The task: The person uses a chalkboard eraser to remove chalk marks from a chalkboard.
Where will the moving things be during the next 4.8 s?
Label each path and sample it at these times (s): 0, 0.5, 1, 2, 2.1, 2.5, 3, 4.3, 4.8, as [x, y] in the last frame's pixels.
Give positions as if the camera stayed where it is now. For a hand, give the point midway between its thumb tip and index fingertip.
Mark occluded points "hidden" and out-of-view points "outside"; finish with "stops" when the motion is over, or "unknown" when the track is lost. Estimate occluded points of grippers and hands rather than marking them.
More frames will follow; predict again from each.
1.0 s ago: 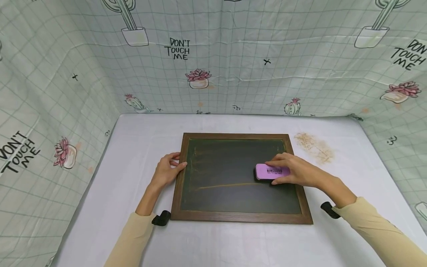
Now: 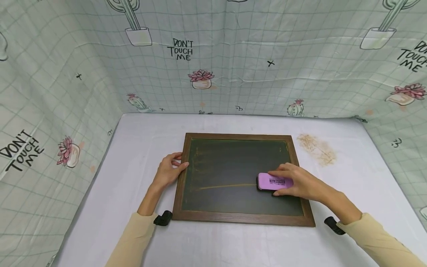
purple chalkboard eraser: [275, 182] [272, 181] [265, 181] [251, 181] [249, 181] [243, 182] [235, 182] [211, 187] [207, 189]
right hand: [272, 184] [270, 183] [263, 183] [248, 183] [247, 183] [241, 183] [233, 184] [210, 189] [206, 191]

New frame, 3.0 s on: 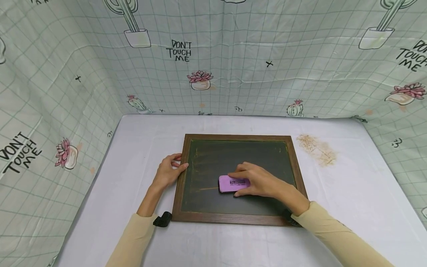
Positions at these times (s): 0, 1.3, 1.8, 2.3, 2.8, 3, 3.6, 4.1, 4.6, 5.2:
purple chalkboard eraser: [234, 183] [211, 188] [206, 190] [214, 190] [222, 189] [226, 189] [238, 187] [249, 186] [263, 186] [267, 185]
right hand: [233, 185] [210, 190] [206, 192] [214, 191] [221, 191] [225, 190] [237, 189] [248, 187] [261, 187] [265, 186]

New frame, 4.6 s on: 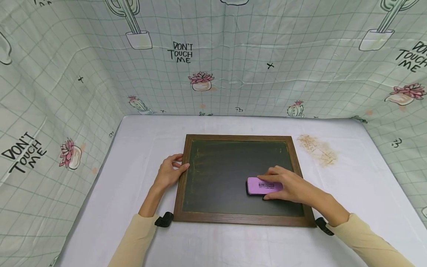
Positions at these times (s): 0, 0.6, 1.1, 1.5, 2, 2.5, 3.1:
purple chalkboard eraser: [264, 186] [268, 185] [273, 176] [281, 163] [289, 155] [300, 147] hidden
right hand: [262, 187] [265, 186] [270, 177] [279, 166] [287, 157] [298, 148] unknown

